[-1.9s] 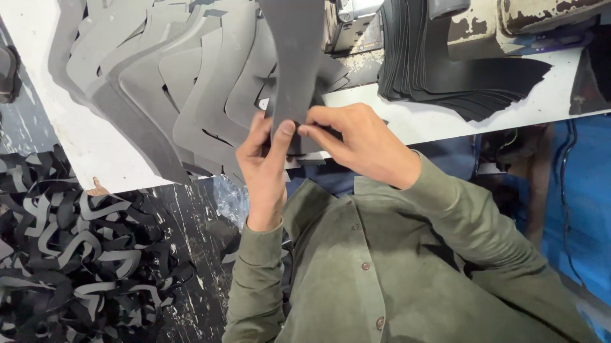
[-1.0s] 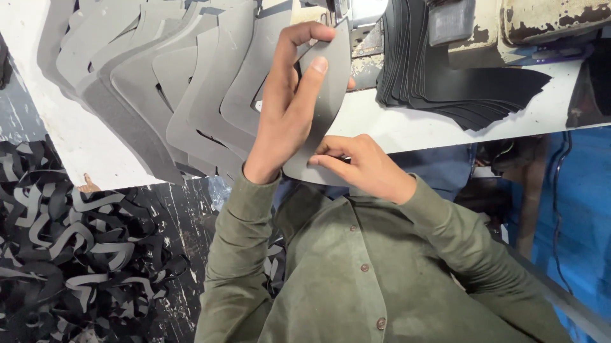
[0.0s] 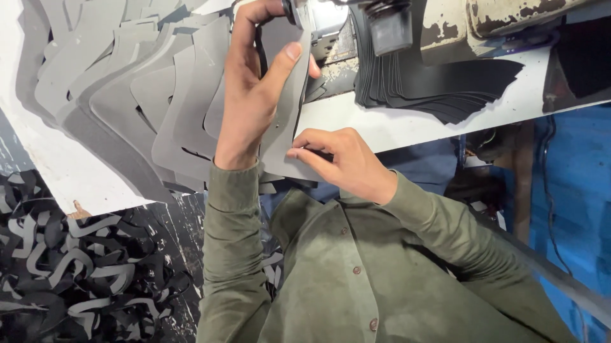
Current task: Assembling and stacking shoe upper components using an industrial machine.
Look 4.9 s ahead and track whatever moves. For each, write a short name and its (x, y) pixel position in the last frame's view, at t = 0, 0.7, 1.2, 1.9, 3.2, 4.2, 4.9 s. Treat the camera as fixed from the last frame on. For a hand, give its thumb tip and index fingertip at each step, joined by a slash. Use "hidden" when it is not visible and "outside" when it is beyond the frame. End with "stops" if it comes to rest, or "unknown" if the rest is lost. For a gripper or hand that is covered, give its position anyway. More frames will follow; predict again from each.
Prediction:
gray and black layered shoe upper piece: (286, 114) (288, 121) (291, 115) (291, 118) (288, 122) (297, 112) (304, 63)
left hand: (298, 50)/(285, 23) (300, 53)/(287, 17) (300, 48)/(287, 16) (300, 47)/(288, 15) (305, 68)/(286, 22) (294, 51)/(276, 26) (298, 73)/(274, 41)
right hand: (295, 157)/(297, 153) (302, 152)/(301, 148) (304, 149)/(302, 145) (303, 149)/(303, 145) (303, 151)/(301, 147) (318, 124)/(313, 119) (341, 58)/(352, 43)

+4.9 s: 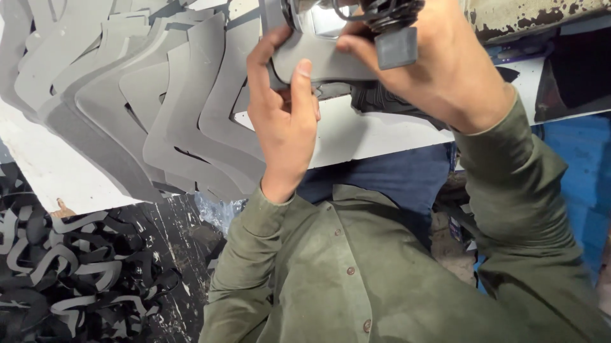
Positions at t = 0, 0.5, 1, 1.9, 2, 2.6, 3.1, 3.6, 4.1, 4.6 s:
gray and black layered shoe upper piece: (310, 55) (312, 67) (294, 48) (259, 5) (269, 7) hidden hidden hidden hidden hidden
gray curved lining piece: hidden hidden hidden hidden hidden (144, 129) (265, 106) (302, 137) (284, 128) (288, 120)
black curved leather piece: (443, 74) (443, 74) (443, 74) (439, 67) (438, 67) (407, 74) (289, 158) hidden hidden hidden
left hand: (303, 66)/(279, 32) (293, 35)/(277, 5) (287, 62)/(277, 29) (280, 3)/outside (280, 24)/outside (146, 124)/(137, 118) (258, 121)/(264, 109) (305, 86)/(306, 49) (296, 53)/(284, 29) (303, 56)/(277, 5)
right hand: (349, 50)/(361, 36) (325, 76)/(324, 75) (315, 83)/(307, 81) (389, 46)/(385, 37) (414, 58)/(426, 44) (422, 64)/(428, 67) (302, 156)/(297, 150) (310, 184)/(309, 180) (294, 166)/(292, 163) (309, 145)/(304, 139)

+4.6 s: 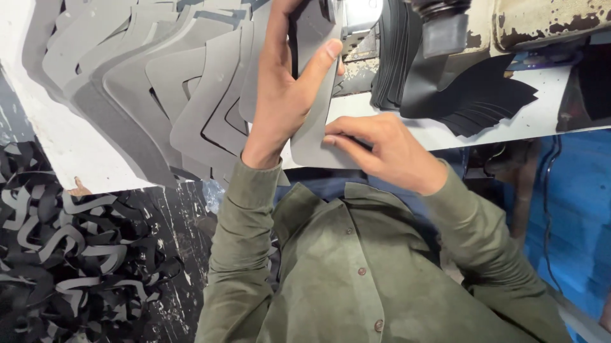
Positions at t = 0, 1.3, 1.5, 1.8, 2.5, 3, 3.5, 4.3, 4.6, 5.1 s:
gray curved lining piece: (314, 114) (351, 47) (353, 71) (338, 70) (324, 45) (310, 2) hidden hidden hidden hidden
gray curved lining piece: hidden hidden hidden hidden (268, 109) (268, 109) (248, 112) (302, 124) (309, 164) (319, 140)
black curved leather piece: (425, 91) (425, 91) (425, 91) (425, 91) (425, 91) (425, 91) (400, 105) (311, 151) (291, 165) hidden
left hand: (335, 50)/outside (331, 43)/(312, 15) (317, 16)/outside (328, 37)/(318, 6) (325, 59)/(315, 24) (323, 1)/outside (263, 115)/(248, 112) (287, 152)/(288, 137) (276, 112)/(302, 98) (314, 80)/(327, 47)
right hand: (333, 141)/(327, 135) (394, 44)/(401, 33) (365, 67)/(367, 66) (353, 81)/(350, 79) (349, 63)/(341, 68) (431, 78)/(456, 64) (410, 109)/(419, 111) (321, 155)/(322, 151) (340, 194)/(338, 189) (331, 180)/(335, 174)

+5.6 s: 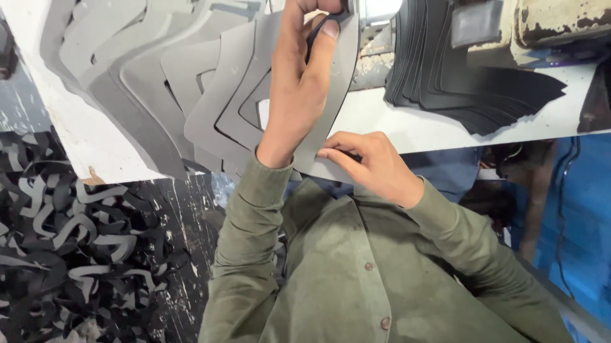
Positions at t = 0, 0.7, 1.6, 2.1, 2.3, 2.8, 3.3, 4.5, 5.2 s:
gray curved lining piece: (327, 107) (329, 93) (325, 104) (330, 99) (329, 101) (342, 94) (346, 65) (354, 38) outside
left hand: (332, 28)/(335, 16) (332, 34)/outside (331, 68)/(327, 19) (330, 31)/outside (331, 28)/outside (335, 33)/outside (347, 83)/(328, 48) (333, 47)/(321, 10) outside
right hand: (327, 153)/(325, 151) (372, 120)/(368, 99) unknown

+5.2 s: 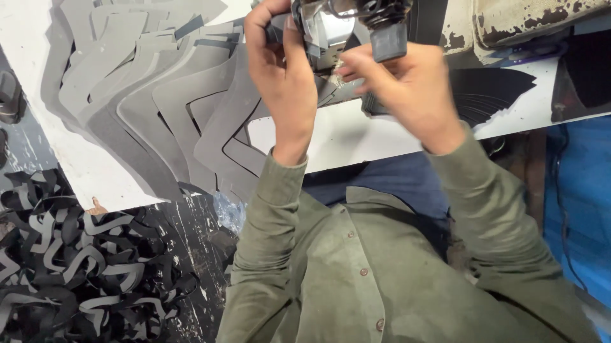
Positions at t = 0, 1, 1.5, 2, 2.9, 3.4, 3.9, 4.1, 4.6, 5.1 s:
gray curved lining piece: (224, 129) (205, 122) (286, 102) (299, 139) (293, 120) (305, 105) (307, 71) (320, 57) (310, 80) (292, 59)
black curved leather piece: (453, 76) (445, 74) (291, 158) (275, 159) hidden hidden hidden hidden hidden hidden
left hand: (292, 22)/(291, 14) (197, 133)/(175, 129) (272, 145)/(273, 137) (273, 96)/(292, 73) (299, 61)/(285, 28) (306, 85)/(288, 55) (311, 85)/(288, 56) (302, 64)/(281, 33) (296, 53)/(279, 23) (285, 75)/(275, 42)
right hand: (358, 55)/(349, 55) (452, 70)/(461, 68) (300, 149)/(304, 144) (325, 178)/(319, 174) (306, 152)/(303, 150) (324, 112)/(322, 111) (339, 61)/(342, 47) (348, 53)/(354, 47) (324, 90)/(319, 90) (313, 91)/(305, 92)

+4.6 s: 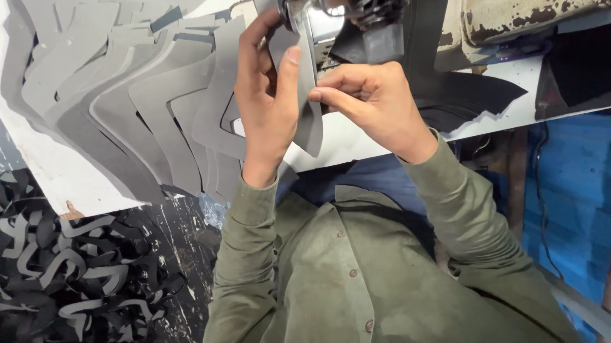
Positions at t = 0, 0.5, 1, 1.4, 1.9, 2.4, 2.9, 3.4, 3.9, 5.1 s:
gray curved lining piece: (305, 81) (287, 59) (273, 31) (274, 19) (274, 19) hidden hidden hidden hidden hidden
gray curved lining piece: hidden hidden (211, 149) (211, 149) (198, 126) (244, 139) (295, 167) (304, 139) (294, 126) (325, 67)
black curved leather piece: (434, 86) (434, 86) (434, 77) (434, 71) (417, 100) (295, 138) (286, 184) hidden hidden hidden
left hand: (291, 53)/(272, 22) (280, 76)/(269, 42) (288, 39)/(282, 20) (263, 89)/(242, 55) (189, 142)/(175, 135) (244, 168)/(247, 157) (268, 121)/(292, 97) (305, 83)/(301, 58) (299, 62)/(284, 25) (295, 55)/(284, 31)
right hand: (320, 92)/(315, 92) (310, 93)/(301, 94) (351, 68)/(340, 66) (431, 91)/(450, 80) (423, 101)/(426, 93) (307, 163)/(305, 153) (327, 198)/(322, 195) (305, 182)/(307, 179) (312, 153)/(307, 150) (353, 62)/(357, 52)

